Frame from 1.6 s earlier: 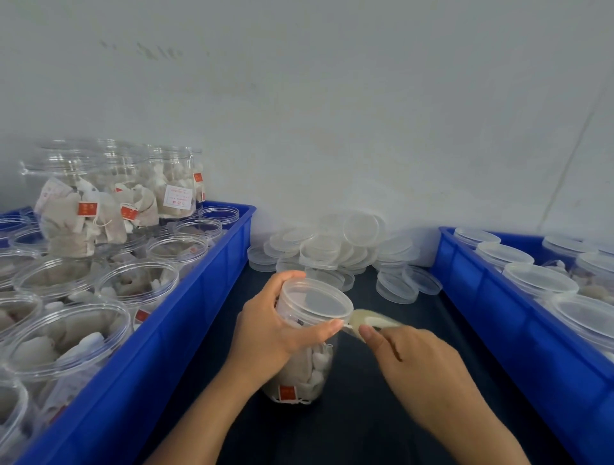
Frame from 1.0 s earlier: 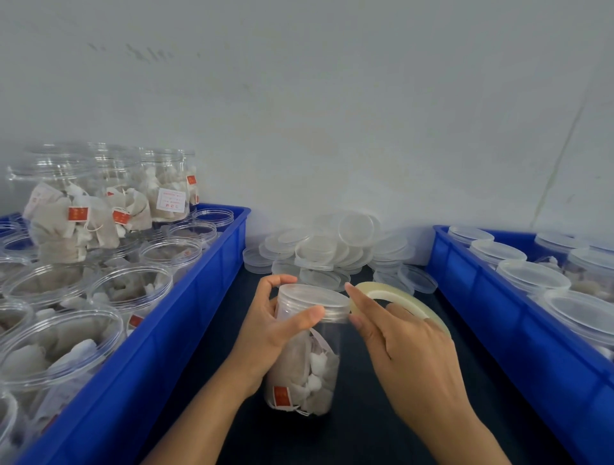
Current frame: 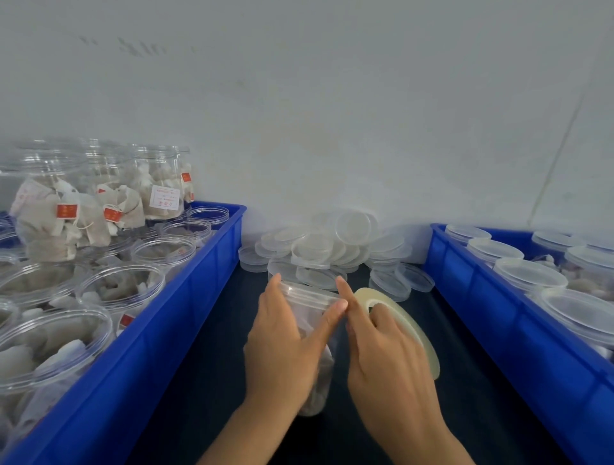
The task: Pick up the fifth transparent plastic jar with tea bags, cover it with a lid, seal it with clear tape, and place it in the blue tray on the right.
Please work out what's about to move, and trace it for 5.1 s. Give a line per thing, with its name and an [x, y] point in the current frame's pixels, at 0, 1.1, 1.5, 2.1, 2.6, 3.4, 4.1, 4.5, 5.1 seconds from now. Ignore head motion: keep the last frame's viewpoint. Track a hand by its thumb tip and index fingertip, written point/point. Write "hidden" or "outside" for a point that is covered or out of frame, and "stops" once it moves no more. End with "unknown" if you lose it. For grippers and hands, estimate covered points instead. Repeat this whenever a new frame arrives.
lidded clear jar of tea bags: [309, 347] [306, 354] [310, 356] [307, 348] [293, 343] [307, 354] [310, 335] [297, 340] [304, 350]
roll of clear tape: [397, 332] [363, 317] [381, 325] [406, 338] [371, 318] [374, 323] [361, 328] [354, 331] [373, 324]
left hand: [347, 302]/[288, 264] [333, 317]/[313, 291] [335, 309]/[304, 297] [355, 319]/[295, 297] [330, 314]/[286, 287] [328, 333]/[300, 290] [352, 324]/[304, 275] [331, 313]/[288, 280] [332, 328]/[319, 296]
right hand: [347, 329]/[353, 265] [362, 307]/[351, 267] [358, 309]/[350, 271] [342, 338]/[338, 295] [356, 318]/[381, 352] [356, 314]/[361, 295] [355, 319]/[348, 273] [338, 321]/[344, 317] [349, 317]/[343, 280]

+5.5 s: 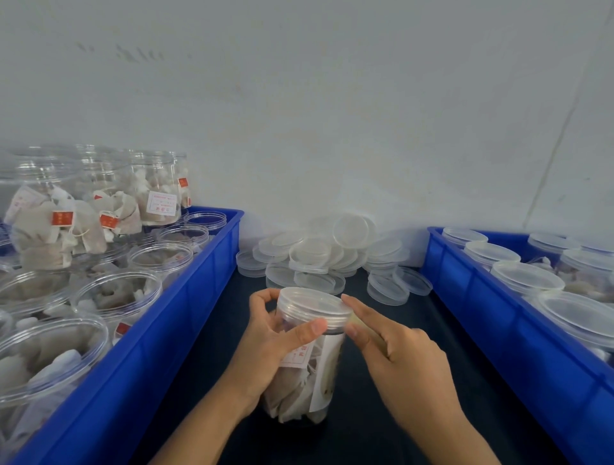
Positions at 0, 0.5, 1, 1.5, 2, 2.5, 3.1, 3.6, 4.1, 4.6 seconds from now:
lidded clear jar of tea bags: [305, 356] [308, 348] [297, 353] [304, 362] [311, 349] [286, 344] [295, 358] [298, 360] [308, 348] [287, 347]
roll of clear tape: [369, 334] [358, 334] [375, 321] [371, 332] [370, 340] [354, 334] [359, 332] [362, 328] [354, 324] [363, 331]
left hand: [325, 335]/[297, 294] [352, 331]/[304, 281] [325, 330]/[297, 294] [332, 346]/[315, 301] [326, 321]/[308, 270] [313, 336]/[278, 280] [306, 350]/[299, 294] [310, 350]/[305, 298] [306, 308]/[292, 260] [325, 334]/[288, 283]
right hand: [349, 325]/[340, 285] [345, 334]/[340, 282] [349, 325]/[361, 346] [348, 328]/[344, 288] [348, 328]/[345, 283] [328, 334]/[338, 292] [343, 327]/[341, 298] [346, 322]/[342, 291] [353, 325]/[344, 283] [335, 339]/[328, 281]

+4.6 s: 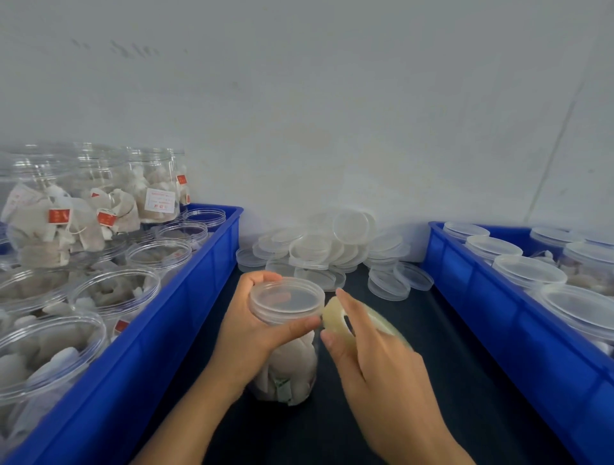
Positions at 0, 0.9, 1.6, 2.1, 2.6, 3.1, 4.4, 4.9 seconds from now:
lidded clear jar of tea bags: [286, 343] [282, 348] [296, 354] [300, 353] [303, 364] [309, 365] [307, 366] [305, 361]
roll of clear tape: [363, 326] [370, 336] [355, 328] [360, 327] [358, 321] [389, 327] [378, 302] [363, 293]
left hand: [324, 329]/[287, 279] [295, 334]/[281, 282] [310, 341]/[299, 289] [323, 342]/[303, 280] [361, 328]/[320, 268] [364, 325]/[329, 290] [356, 328]/[326, 292] [353, 329]/[328, 298]
right hand: [333, 334]/[327, 277] [318, 343]/[301, 310] [338, 315]/[335, 306] [344, 315]/[331, 299] [352, 317]/[351, 290] [354, 316]/[368, 345] [353, 299]/[366, 312] [356, 302]/[365, 320]

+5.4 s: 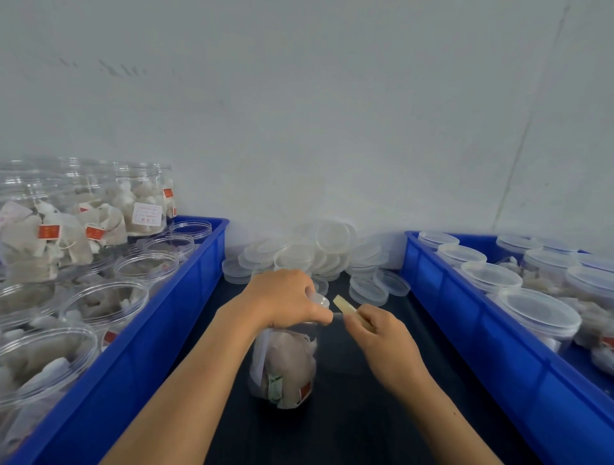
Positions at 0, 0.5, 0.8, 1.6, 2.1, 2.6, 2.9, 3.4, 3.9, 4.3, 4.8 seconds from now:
lidded clear jar of tea bags: [286, 353] [285, 356] [285, 354] [292, 365] [292, 356] [294, 359] [292, 357] [288, 354] [287, 356] [291, 353] [322, 345]
roll of clear tape: [351, 312] [368, 308] [367, 300] [380, 305] [338, 293] [346, 314] [347, 310] [359, 342] [361, 347] stops
left hand: [330, 319]/[314, 302] [333, 318]/[309, 305] [329, 318]/[306, 305] [335, 337]/[324, 311] [332, 317]/[317, 298] [336, 320]/[328, 301] [332, 316]/[322, 296] [326, 306]/[319, 295] [318, 269]/[311, 289] [307, 259]/[300, 276] [324, 329]/[309, 303]
right hand: [344, 314]/[353, 335] [330, 299]/[343, 303] [330, 292]/[342, 297] [357, 293]/[361, 299] [340, 297]/[336, 310] [341, 309]/[341, 320] [346, 306]/[354, 326] [332, 338]/[337, 321] [312, 305]/[300, 278] [273, 357]/[312, 279] [296, 342]/[335, 286]

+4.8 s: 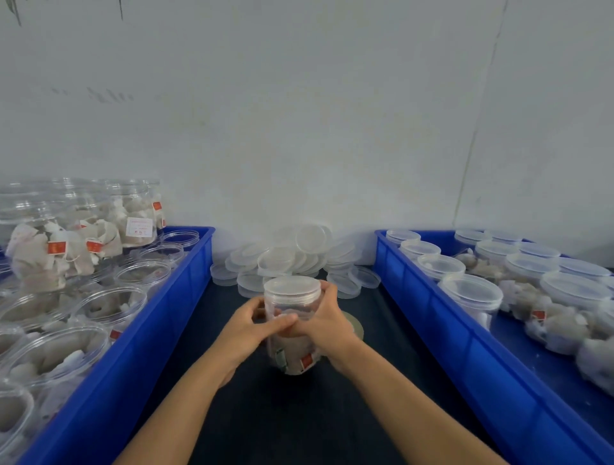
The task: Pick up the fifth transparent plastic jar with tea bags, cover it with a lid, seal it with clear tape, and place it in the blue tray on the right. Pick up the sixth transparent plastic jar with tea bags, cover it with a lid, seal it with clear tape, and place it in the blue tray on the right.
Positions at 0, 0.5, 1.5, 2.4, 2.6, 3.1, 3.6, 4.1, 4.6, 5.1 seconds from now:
lidded clear jar of tea bags: [293, 326] [477, 256] [514, 342] [505, 328] stops
clear jar of tea bags: [36, 247] [36, 247] [36, 247] [36, 247] [36, 247] [59, 239] [63, 240] [168, 200] [296, 297] [285, 313]
left hand: [296, 314]/[285, 296] [491, 254]/[463, 234] [538, 358]/[468, 308] [332, 298]/[332, 281] [259, 291]/[254, 284] [75, 229]/[42, 213] [73, 270]/[18, 245] [165, 219]/[116, 161] [308, 312]/[270, 270] [302, 332]/[270, 289]
right hand: [275, 328]/[308, 281] [461, 261]/[496, 204] [529, 324]/[528, 304] [329, 290]/[314, 284] [269, 301]/[246, 296] [109, 246]/[100, 234] [66, 253]/[85, 236] [145, 237]/[177, 190] [290, 320]/[294, 283] [293, 344]/[286, 299]

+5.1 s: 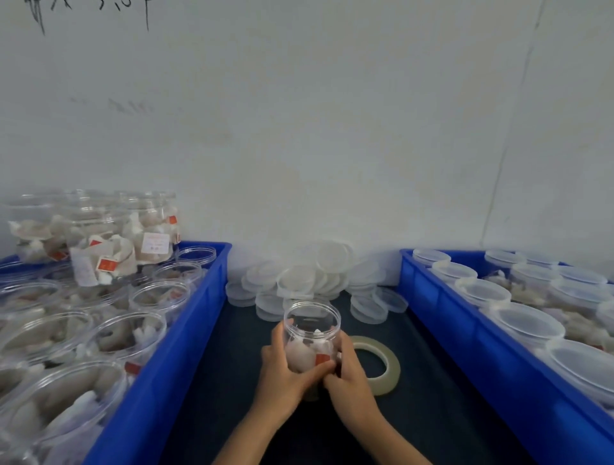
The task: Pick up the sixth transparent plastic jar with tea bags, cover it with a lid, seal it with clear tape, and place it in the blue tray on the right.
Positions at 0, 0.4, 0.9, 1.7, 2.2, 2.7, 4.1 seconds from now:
clear jar of tea bags: [311, 341] [307, 346] [306, 345] [318, 348] [319, 353] [312, 349] [298, 353]
translucent round plastic lid: [368, 306] [368, 306] [366, 304] [365, 336] [349, 329] [350, 331] [336, 347]
left hand: [336, 367]/[297, 316] [333, 378]/[296, 320] [331, 377]/[292, 314] [339, 387]/[298, 333] [336, 394]/[315, 327] [321, 373]/[290, 316] [292, 340]/[300, 332]
right hand: [325, 380]/[317, 329] [368, 316]/[364, 303] [366, 310]/[368, 308] [362, 318]/[346, 321] [338, 316]/[342, 292] [335, 333]/[345, 290] [320, 351]/[324, 301]

